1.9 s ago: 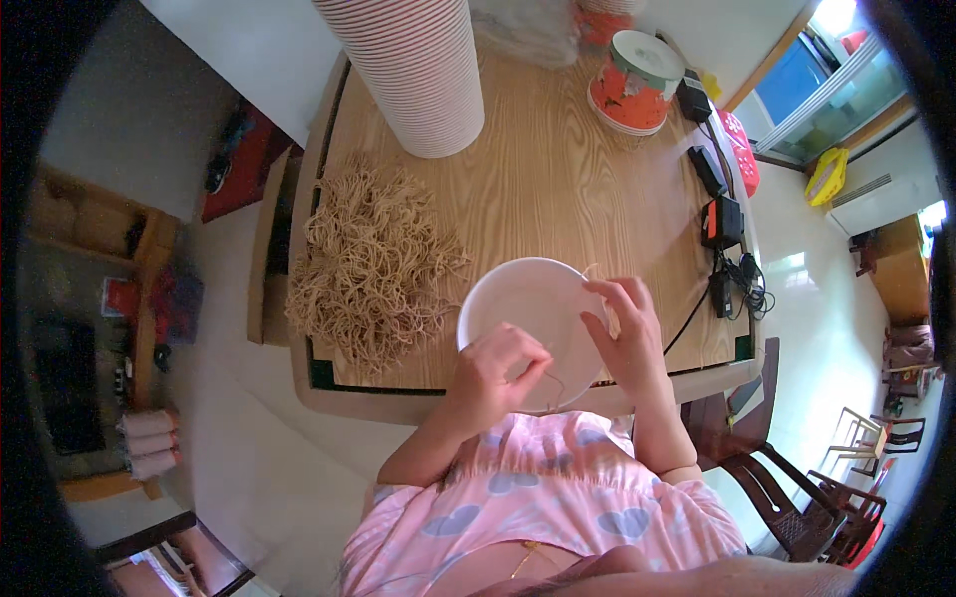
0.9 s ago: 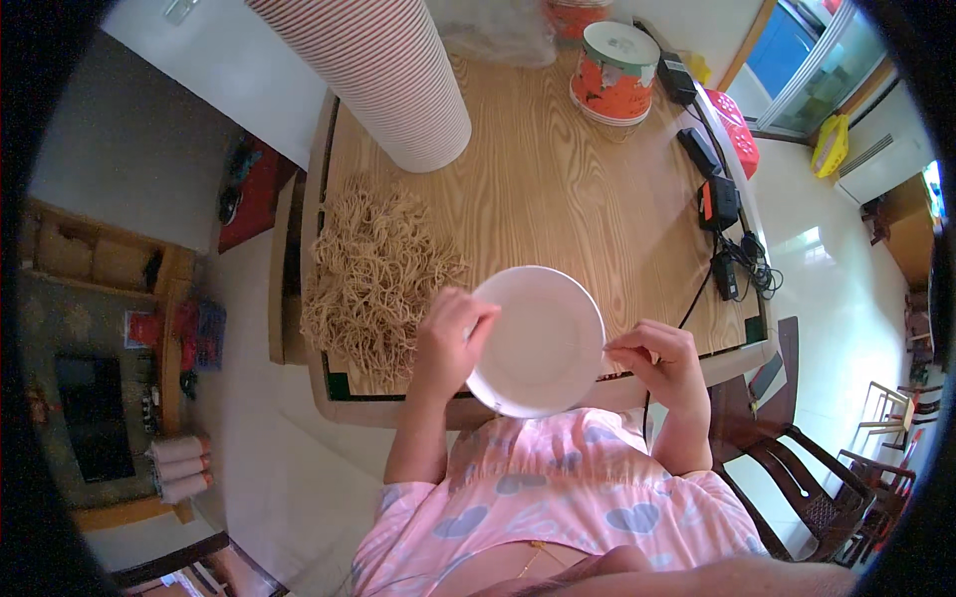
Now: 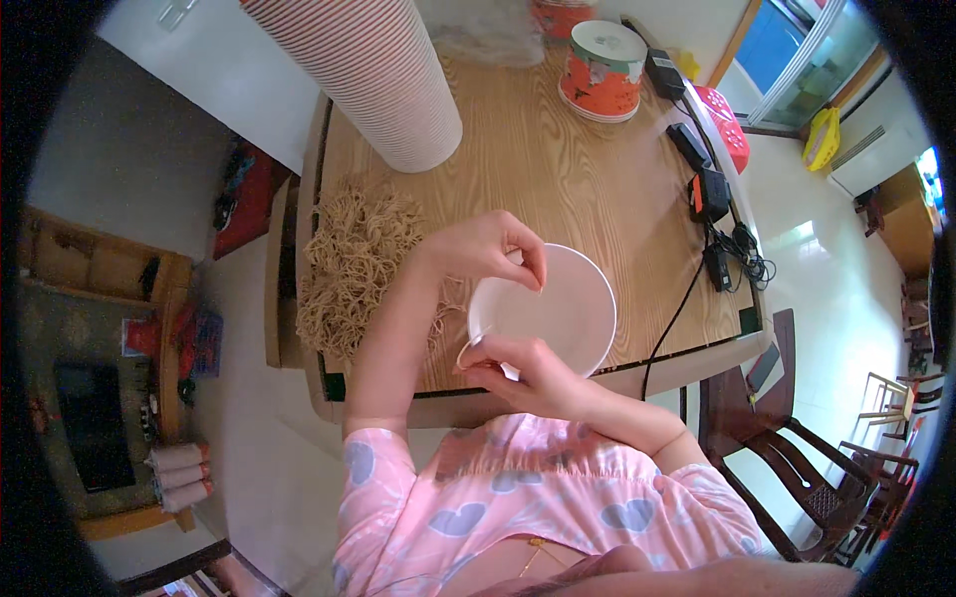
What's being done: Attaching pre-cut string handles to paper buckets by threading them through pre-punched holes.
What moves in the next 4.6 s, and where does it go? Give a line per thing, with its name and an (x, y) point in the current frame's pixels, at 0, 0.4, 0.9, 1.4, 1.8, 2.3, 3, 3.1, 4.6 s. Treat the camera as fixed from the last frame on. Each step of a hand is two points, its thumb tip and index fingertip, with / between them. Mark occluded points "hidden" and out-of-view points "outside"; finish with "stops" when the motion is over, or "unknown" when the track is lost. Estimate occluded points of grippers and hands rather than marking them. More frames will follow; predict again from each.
orange paper bucket with white interior: (544, 312) (539, 293) stops
tan twine string handle: (472, 345) (519, 339) (575, 331) (564, 340) (579, 329) (578, 327) (573, 339) (574, 339) (579, 329)
left hand: (528, 290)/(537, 284) (587, 357)/(586, 300) (564, 336)/(560, 330) (557, 348)/(561, 312) (572, 336)/(569, 326) (568, 332)/(566, 328) (566, 337)/(567, 335) stops
right hand: (479, 382)/(470, 377) (570, 356)/(558, 336) (586, 337)/(587, 331) (566, 344)/(576, 337) (592, 330)/(599, 326) (587, 334)/(593, 319) (581, 349)/(586, 327) (578, 353)/(583, 331) (583, 338)/(591, 323)

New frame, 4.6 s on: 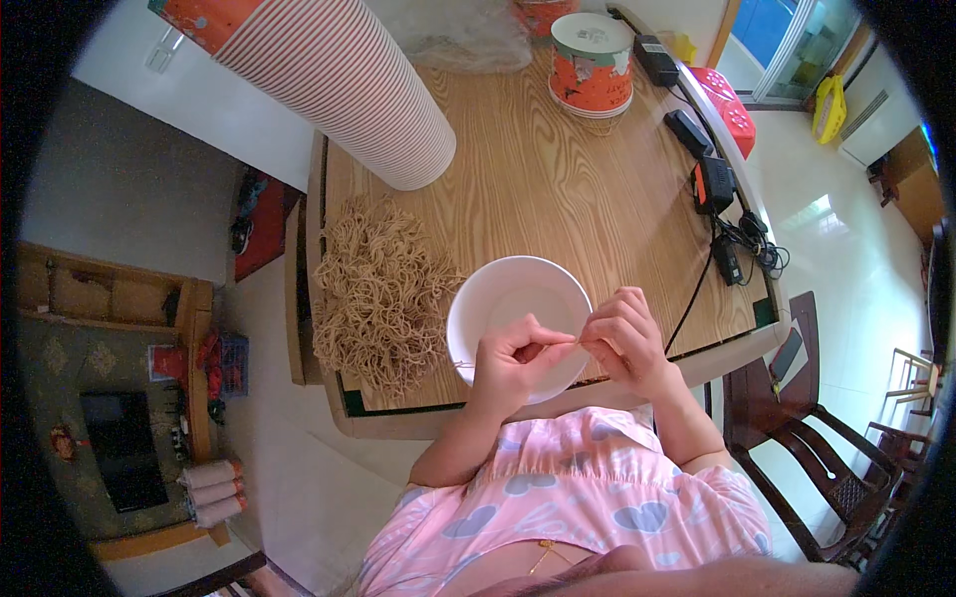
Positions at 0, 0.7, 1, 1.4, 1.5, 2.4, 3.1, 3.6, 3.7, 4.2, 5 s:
orange paper bucket with white interior: (520, 313) (520, 313) (520, 313) (520, 313) (520, 313) (520, 313) (520, 313) (527, 328) (526, 328) (522, 373) (472, 417)
tan twine string handle: (577, 342) (575, 346) (579, 344) (572, 348) (576, 349) (550, 302) (568, 297) (578, 291) (578, 290) (567, 282) (557, 298)
left hand: (569, 350)/(567, 349) (568, 354)/(568, 352) (571, 349)/(571, 342) (566, 351)/(566, 351) (568, 353)/(568, 353) (564, 306)/(561, 304) (569, 302)/(561, 300) (570, 299)/(563, 298) (570, 298)/(564, 294) (546, 290)/(539, 283) (559, 299)/(559, 295)
right hand: (581, 351)/(587, 336) (586, 362)/(581, 347) (585, 344)/(589, 338) (588, 367)/(581, 341) (589, 364)/(585, 345) (613, 282)/(602, 287) (594, 289)/(585, 290) (585, 292)/(578, 288) (585, 291)/(580, 288) (587, 273)/(587, 270) (548, 288)/(548, 278)

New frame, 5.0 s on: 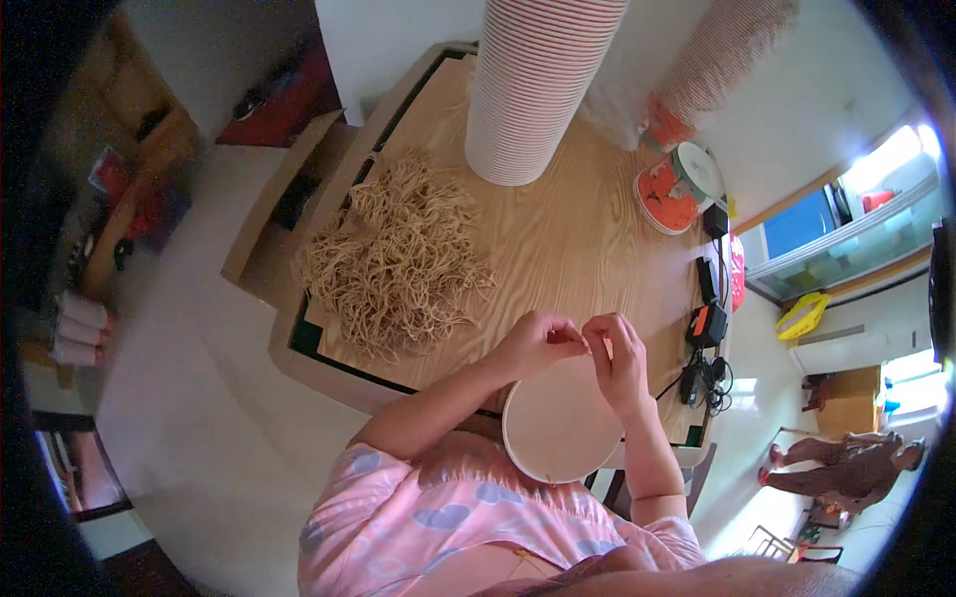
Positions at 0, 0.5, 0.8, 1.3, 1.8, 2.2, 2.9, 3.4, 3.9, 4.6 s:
orange paper bucket with white interior: (562, 418) (543, 416) (543, 414) (539, 417) (529, 416) (524, 415) (533, 414) (533, 412) (531, 409) (525, 407)
tan twine string handle: (584, 348) (566, 347) (566, 346) (568, 343) (557, 345) (547, 400) (566, 342) (572, 331) (563, 337) (557, 415)
left hand: (581, 350)/(578, 346) (570, 328)/(563, 336) (571, 326)/(565, 334) (573, 325)/(568, 332) (564, 318)/(562, 324) (567, 334)/(567, 334) (568, 326)/(563, 332) (569, 316)/(568, 322) (564, 308)/(564, 314) (554, 309)/(550, 316)
right hand: (588, 336)/(594, 329) (576, 355)/(584, 338) (574, 352)/(578, 345) (577, 343)/(579, 340) (566, 351)/(573, 342) (577, 339)/(578, 335) (575, 342)/(574, 337) (579, 333)/(582, 327) (576, 346)/(579, 334) (564, 389)/(559, 375)

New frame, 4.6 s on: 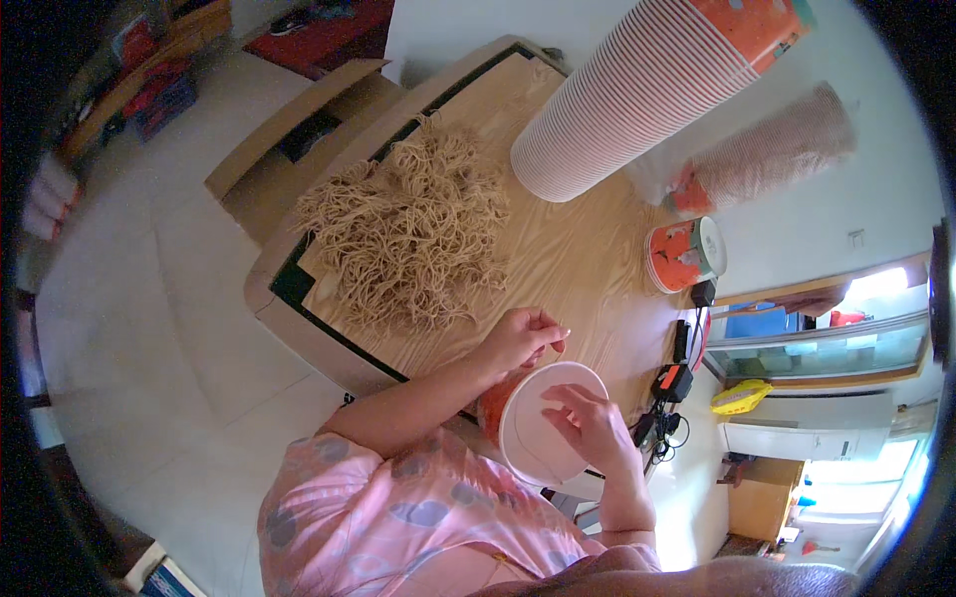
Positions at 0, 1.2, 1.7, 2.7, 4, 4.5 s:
orange paper bucket with white interior: (547, 422) (547, 424) (551, 442) (554, 435) (551, 425) (550, 425)
tan twine string handle: (541, 433) (538, 438) (538, 365) (556, 366) (571, 366) (563, 388)
left hand: (565, 331)/(558, 336) (571, 343)/(563, 349) (565, 349)/(566, 356) (572, 346)/(567, 351) (585, 353)/(579, 354) (586, 353)/(583, 354)
right hand: (555, 409)/(553, 395) (557, 413)/(544, 401) (544, 400)/(536, 382) (571, 381)/(571, 370) (592, 364)/(593, 359) (595, 364)/(596, 360)

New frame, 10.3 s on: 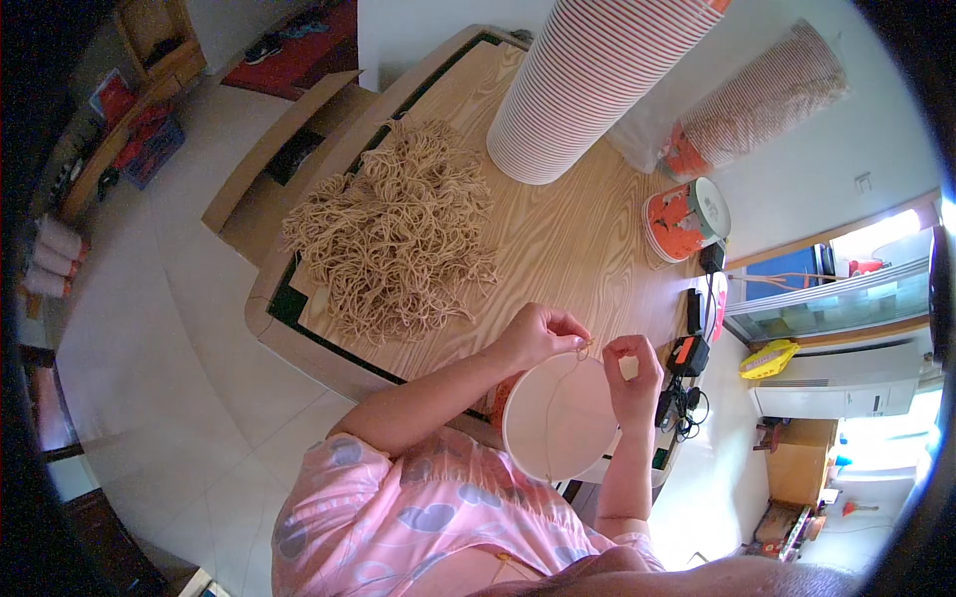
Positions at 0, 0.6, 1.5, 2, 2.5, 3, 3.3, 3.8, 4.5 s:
tan twine string handle: (550, 396) (549, 396) (545, 393) (554, 392) (552, 392) (544, 399) (546, 395) (558, 342) (527, 425)
left hand: (583, 344)/(585, 340) (582, 344)/(584, 340) (580, 336)/(582, 340) (579, 347)/(583, 329) (581, 344)/(578, 336) (575, 344)/(576, 338) (572, 339)/(576, 325) (563, 336)/(564, 333) (558, 347)/(565, 334)
right hand: (608, 352)/(613, 350) (593, 350)/(598, 348) (595, 352)/(595, 344) (592, 355)/(595, 353) (593, 326)/(586, 336) (578, 351)/(579, 347) (578, 346)/(578, 345) (571, 347)/(572, 342) (572, 343)/(567, 344)

